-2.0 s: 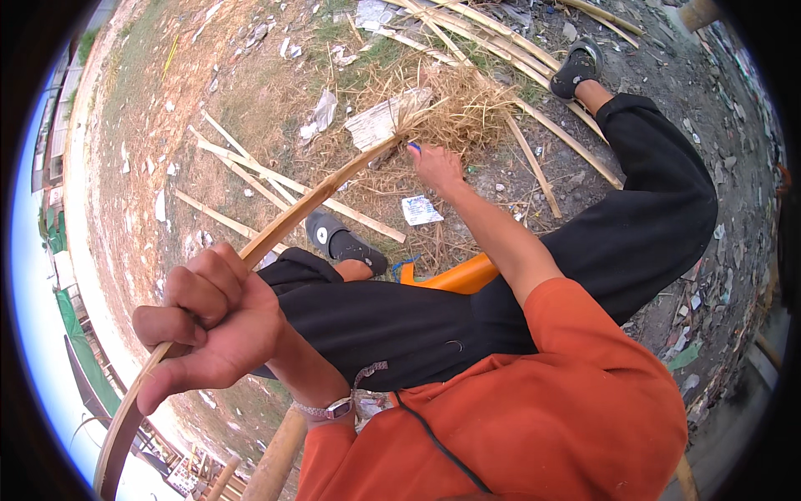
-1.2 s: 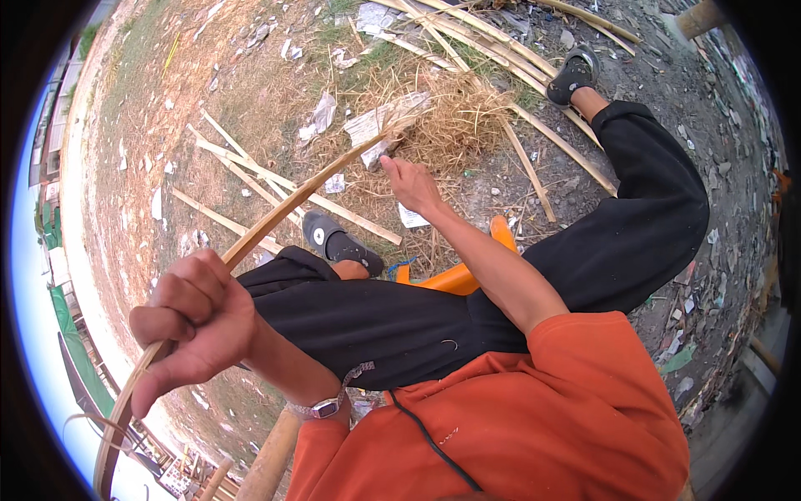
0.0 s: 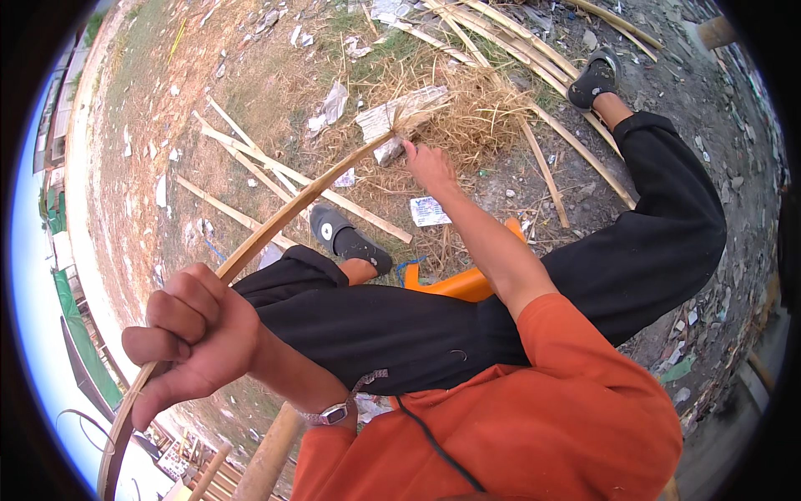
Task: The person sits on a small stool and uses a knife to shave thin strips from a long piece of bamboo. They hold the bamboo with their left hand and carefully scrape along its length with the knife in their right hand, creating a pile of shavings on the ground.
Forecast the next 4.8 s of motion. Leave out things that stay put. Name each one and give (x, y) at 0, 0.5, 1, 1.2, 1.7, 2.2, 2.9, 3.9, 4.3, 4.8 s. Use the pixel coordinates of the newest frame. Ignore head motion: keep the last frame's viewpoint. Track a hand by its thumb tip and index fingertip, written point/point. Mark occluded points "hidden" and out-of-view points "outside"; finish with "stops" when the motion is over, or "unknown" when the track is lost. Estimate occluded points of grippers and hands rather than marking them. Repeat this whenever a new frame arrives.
long bamboo strip: (260, 238) (233, 228) (233, 252) (238, 255) (231, 250) (224, 258) (236, 268) (241, 262) (248, 264) (238, 260)
small blue-handled knife: (402, 139) (397, 137) (397, 152) (371, 173) (350, 183) (389, 166) (348, 185) (359, 166) (399, 150) (465, 165)
left hand: (149, 431)/(177, 351) (117, 374)/(117, 309) (129, 350)/(135, 319) (128, 370)/(148, 332) (122, 372)/(131, 323) (127, 375)/(145, 326) (138, 401)/(166, 338) (137, 394)/(166, 335) (136, 401)/(169, 335) (138, 400)/(166, 342)
right hand: (407, 144)/(416, 162) (405, 139)/(412, 169) (403, 163)/(410, 184) (382, 182)/(388, 193) (362, 191)/(372, 206) (388, 175)/(404, 186) (360, 192)/(376, 202) (376, 176)/(387, 192) (400, 150)/(410, 163) (466, 166)/(477, 178)

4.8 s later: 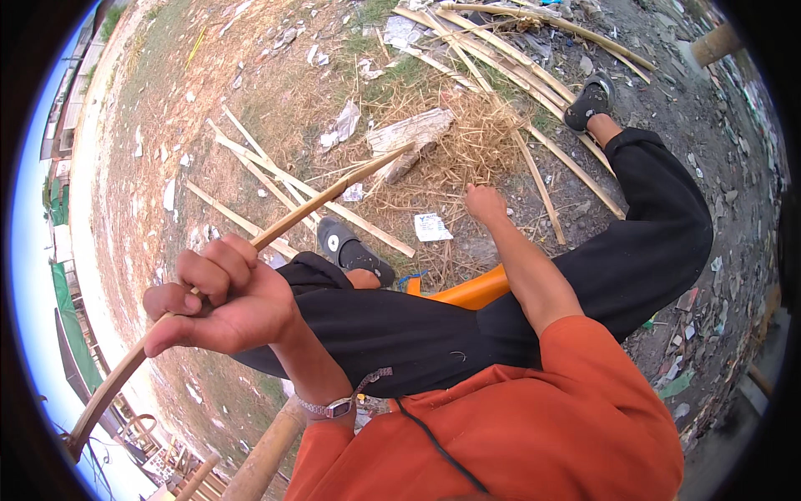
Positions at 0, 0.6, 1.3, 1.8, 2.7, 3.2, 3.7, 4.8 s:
long bamboo strip: (273, 232) (269, 225) (264, 213) (275, 219) (266, 224) (268, 216) (252, 223) (260, 233)
small blue-handled knife: (469, 185) (405, 149) (411, 165) (418, 149) (410, 151) (430, 149) (381, 157) (362, 181)
left hand: (149, 352)/(191, 299) (137, 341)/(179, 291) (124, 320)/(177, 286) (135, 348)/(185, 302) (130, 344)/(179, 304) (129, 333)/(171, 289) (129, 318)/(175, 277) (140, 348)/(187, 291)
right hand: (470, 186)/(479, 198) (412, 150)/(422, 169) (417, 169)/(428, 183) (424, 150)/(436, 166) (414, 155)/(425, 168) (429, 149)/(444, 160) (389, 163)/(398, 190) (372, 188)/(386, 215)

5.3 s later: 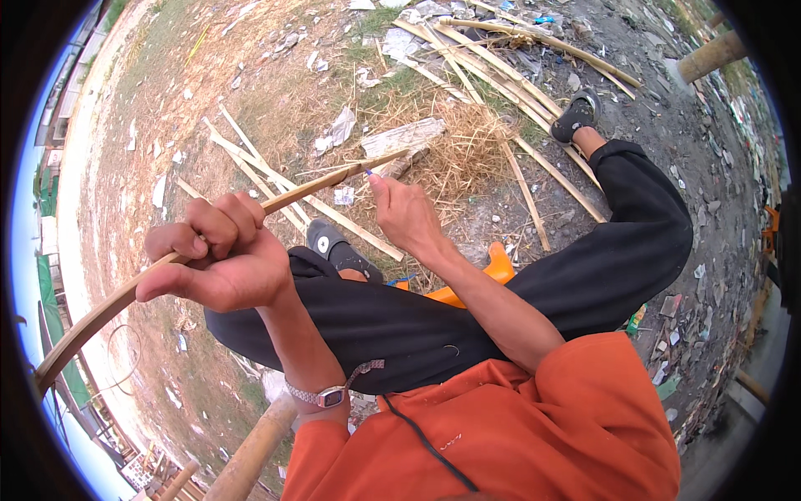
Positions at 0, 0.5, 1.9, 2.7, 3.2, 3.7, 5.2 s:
small blue-handled knife: (369, 174) (402, 177) (371, 169) (412, 201) (364, 177) (428, 179) (399, 161)
left hand: (139, 297)/(194, 246) (141, 296)/(198, 244) (148, 284)/(204, 246) (136, 280)/(193, 236) (130, 303)/(193, 258) (137, 268)/(192, 232) (135, 242)/(185, 212)
right hand: (383, 178)/(390, 199) (405, 180)/(409, 199) (382, 175)/(389, 212) (409, 190)/(414, 216) (377, 181)/(389, 215) (431, 182)/(431, 205) (409, 162)/(417, 182)

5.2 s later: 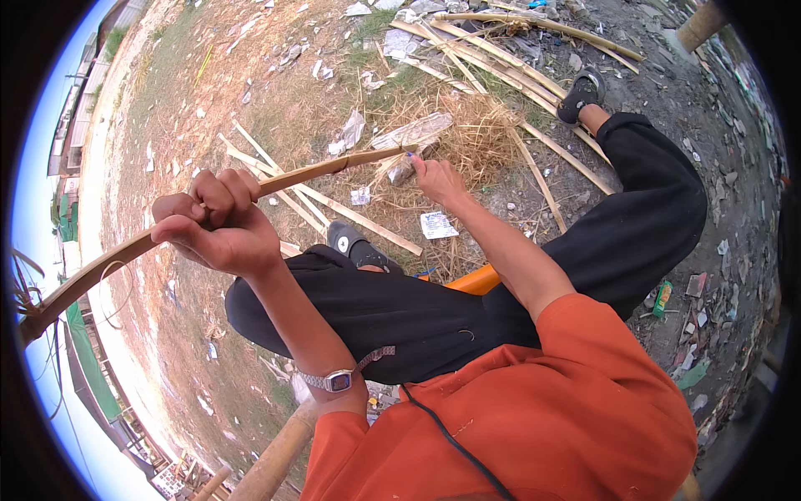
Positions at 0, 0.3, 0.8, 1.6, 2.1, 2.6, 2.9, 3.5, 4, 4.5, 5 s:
long bamboo strip: (275, 184) (296, 176) (285, 180) (294, 203) (275, 194) (274, 187) (266, 188) (246, 198) (267, 189) (269, 181) (270, 177)
small blue-handled knife: (409, 154) (423, 155) (424, 143) (421, 165) (393, 158) (433, 154) (429, 124) (386, 147) (394, 155) (429, 168) (406, 148)
left hand: (155, 231)/(199, 206) (165, 220)/(211, 198) (153, 241)/(206, 208) (165, 256)/(221, 221) (154, 244)/(205, 221) (159, 254)/(208, 225) (150, 237)/(200, 220) (140, 231)/(189, 203) (141, 232)/(197, 208) (142, 235)/(198, 210) (137, 235)/(192, 202)
right hand: (419, 154)/(429, 174) (433, 160)/(447, 170) (435, 145)/(442, 178) (435, 174)/(445, 191) (405, 160)/(414, 182) (435, 155)/(452, 166) (429, 124)/(449, 136) (389, 149)/(401, 170) (409, 158)/(417, 179) (431, 167)/(440, 184) (413, 154)/(419, 171)

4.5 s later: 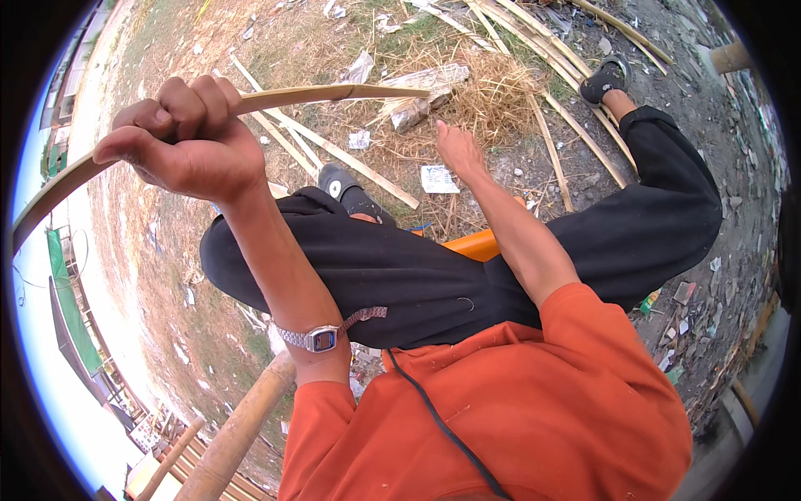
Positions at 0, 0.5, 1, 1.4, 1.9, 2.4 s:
long bamboo strip: (263, 100) (265, 98) (267, 98) (233, 113) (252, 113) (275, 81)
small blue-handled knife: (437, 120) (416, 96) (432, 106) (456, 102) (425, 94) (433, 97)
left hand: (96, 169)/(170, 136) (92, 170)/(164, 126) (93, 178)/(166, 138) (105, 165)/(159, 142) (112, 171)/(170, 148) (107, 145)/(165, 121)
right hand: (440, 120)/(446, 139) (423, 102)/(426, 122) (435, 105)/(443, 123) (456, 104)/(469, 116) (427, 102)/(435, 107) (443, 109)/(446, 105)

